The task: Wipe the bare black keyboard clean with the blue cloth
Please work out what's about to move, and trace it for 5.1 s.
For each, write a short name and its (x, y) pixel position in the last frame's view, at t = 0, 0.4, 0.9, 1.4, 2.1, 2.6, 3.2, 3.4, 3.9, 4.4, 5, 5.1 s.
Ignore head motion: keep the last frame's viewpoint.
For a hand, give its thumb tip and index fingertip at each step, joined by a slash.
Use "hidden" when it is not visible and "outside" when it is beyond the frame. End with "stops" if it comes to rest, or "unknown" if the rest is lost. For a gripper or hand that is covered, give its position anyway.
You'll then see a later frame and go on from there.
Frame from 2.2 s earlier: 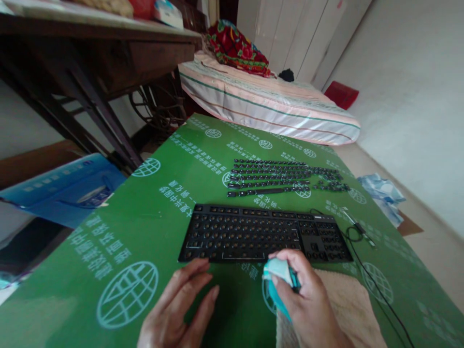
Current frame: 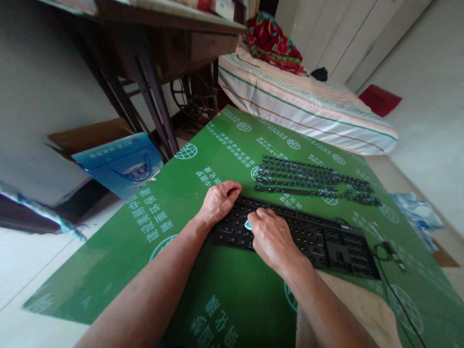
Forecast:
blue and white cloth: (249, 225) (226, 220) (238, 221) (290, 233) (289, 233) (290, 233) (272, 227) (264, 226) (259, 225) (250, 224) (245, 220) (245, 220)
right hand: (260, 227)/(251, 227) (235, 221)/(229, 219) (247, 223)/(241, 223) (301, 234)/(291, 237) (302, 235)/(292, 233) (299, 235)/(290, 235) (280, 231)/(272, 230) (273, 228)/(265, 229) (266, 227)/(260, 227) (256, 227)/(251, 224) (251, 224)/(246, 222) (248, 225)/(244, 221)

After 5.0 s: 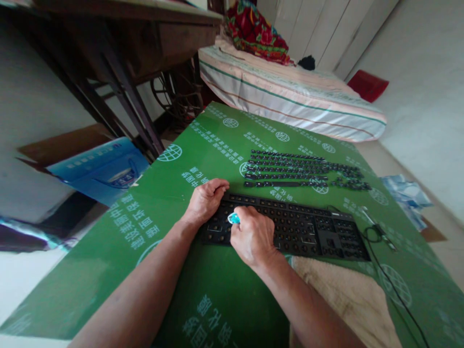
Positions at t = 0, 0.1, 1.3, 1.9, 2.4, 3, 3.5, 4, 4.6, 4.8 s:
blue and white cloth: (234, 218) (234, 219) (282, 223) (273, 217) (295, 225) (280, 225) (298, 224) (279, 227) (272, 228) (278, 233)
right hand: (240, 222)/(236, 221) (237, 223)/(233, 219) (292, 226)/(282, 226) (278, 222)/(267, 214) (303, 228)/(295, 227) (289, 229)/(281, 224) (300, 227)/(289, 215) (286, 233)/(275, 222) (278, 234)/(270, 226) (283, 241)/(275, 230)

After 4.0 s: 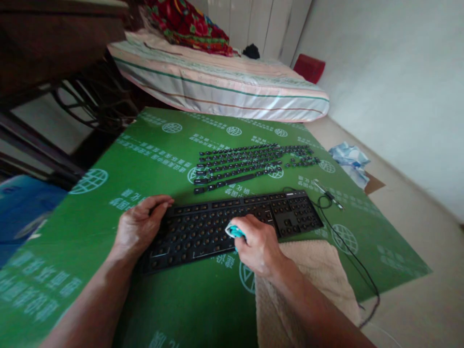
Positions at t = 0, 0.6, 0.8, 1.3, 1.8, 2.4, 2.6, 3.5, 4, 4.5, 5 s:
blue and white cloth: (235, 231) (227, 235) (234, 238) (238, 249) (240, 251) (261, 236) (277, 228) (280, 225) (275, 228) (264, 228) (248, 224)
left hand: (168, 205)/(172, 200) (168, 203)/(172, 197) (170, 202)/(172, 197) (170, 202)/(173, 196) (169, 202)/(173, 196) (167, 206)/(171, 202) (166, 207)/(170, 204) (165, 208)/(168, 206) (165, 209)/(170, 208) (162, 212)/(170, 209) (149, 212)/(157, 207)
right hand: (243, 235)/(231, 227) (233, 240)/(225, 233) (240, 244)/(231, 236) (244, 254)/(232, 245) (246, 255)/(232, 246) (262, 237)/(252, 228) (276, 229)/(271, 219) (282, 227)/(277, 218) (277, 230)/(271, 221) (265, 230)/(258, 221) (251, 226)/(243, 216)

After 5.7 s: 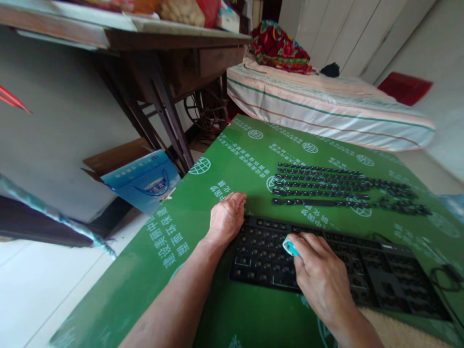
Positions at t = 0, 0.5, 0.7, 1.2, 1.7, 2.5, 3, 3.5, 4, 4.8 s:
blue and white cloth: (291, 247) (271, 242) (265, 241) (260, 240) (248, 235) (247, 241) (252, 242) (264, 246) (262, 234) (242, 241)
right hand: (302, 250)/(287, 239) (281, 248)/(267, 236) (278, 246)/(262, 228) (270, 244)/(257, 240) (258, 238)/(248, 237) (256, 241)/(249, 245) (262, 243)/(254, 245) (276, 249)/(262, 246) (272, 236)/(258, 230) (252, 241)/(243, 244)

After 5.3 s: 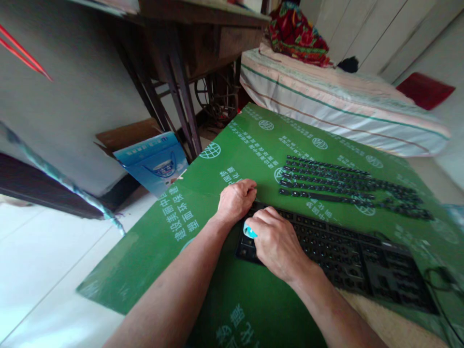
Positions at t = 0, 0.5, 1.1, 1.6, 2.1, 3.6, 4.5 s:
blue and white cloth: (250, 232) (249, 225) (249, 238) (253, 228) (261, 232) (258, 224) (272, 234)
right hand: (256, 229)/(247, 234) (257, 226)/(248, 230) (256, 237)/(247, 244) (261, 231)/(251, 232) (271, 232)/(260, 235) (268, 225)/(259, 229) (284, 233)/(274, 237)

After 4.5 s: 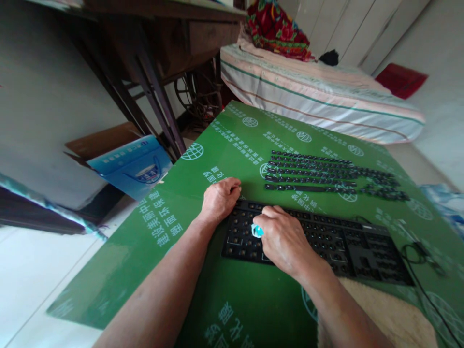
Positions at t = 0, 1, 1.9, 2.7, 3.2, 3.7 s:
blue and white cloth: (257, 231) (266, 227) (266, 228) (286, 221) (275, 226) (281, 227)
right hand: (269, 229)/(260, 234) (273, 228)/(265, 231) (276, 230)/(267, 232) (294, 226)/(279, 217) (290, 229)/(274, 228) (292, 229)/(280, 231)

